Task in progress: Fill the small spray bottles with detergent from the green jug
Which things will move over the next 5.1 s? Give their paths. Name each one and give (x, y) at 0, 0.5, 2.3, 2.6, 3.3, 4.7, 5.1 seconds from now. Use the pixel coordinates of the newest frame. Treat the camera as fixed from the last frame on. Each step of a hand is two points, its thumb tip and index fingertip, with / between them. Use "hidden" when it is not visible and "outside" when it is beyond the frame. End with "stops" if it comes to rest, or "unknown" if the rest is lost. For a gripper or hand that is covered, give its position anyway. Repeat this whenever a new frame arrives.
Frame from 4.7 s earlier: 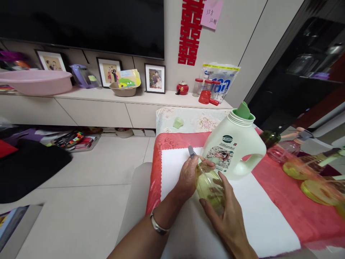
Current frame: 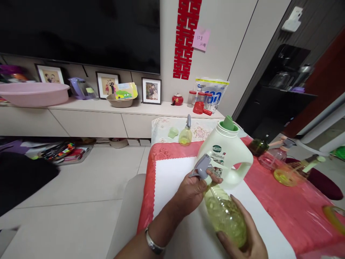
yellow ribbed spray bottle: (225, 214) (221, 209) (279, 149) (273, 135) (274, 127) (271, 112) (268, 102)
grey spray head with tube: (202, 167) (196, 161) (183, 158) stops
left hand: (208, 182)/(211, 175) (204, 175)/(204, 168) (181, 160)/(189, 159) (183, 159)/(188, 160) stops
right hand: (218, 228)/(234, 200) (216, 220)/(229, 196) (284, 164)/(284, 136) (274, 146)/(275, 122) (274, 140)/(271, 111) (276, 121)/(257, 96) (274, 114)/(251, 89)

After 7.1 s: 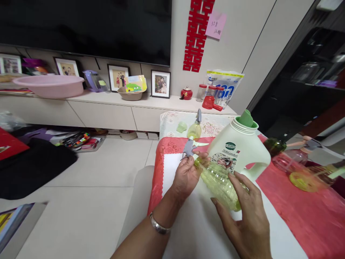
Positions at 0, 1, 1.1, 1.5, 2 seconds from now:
yellow ribbed spray bottle: (221, 184) (215, 184) (213, 187) stops
right hand: (221, 196)/(231, 176) (218, 197)/(233, 175) (227, 192)/(225, 178) (220, 199)/(228, 180) (212, 206)/(226, 182)

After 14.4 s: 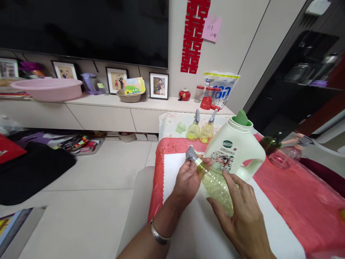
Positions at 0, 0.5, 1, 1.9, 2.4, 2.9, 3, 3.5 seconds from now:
yellow ribbed spray bottle: (218, 189) (217, 197) (221, 199) (217, 199) (206, 191) (212, 197) (213, 200) (212, 202)
grey spray head with tube: (192, 155) (193, 155) (194, 155) (190, 155) (182, 156) (187, 156) (192, 155) (194, 156)
left hand: (197, 162)/(200, 157) (197, 163)/(202, 159) (200, 163)/(202, 159) (195, 161)/(201, 168) (188, 156)/(191, 164) (192, 159)/(197, 167) (195, 161)/(201, 168) (197, 162)/(203, 169)
right hand: (217, 195)/(224, 172) (223, 188)/(218, 176) (244, 187)/(228, 181) (235, 188)/(221, 186) (201, 204)/(213, 186) (208, 209)/(224, 184) (223, 202)/(215, 191) (219, 208)/(215, 191)

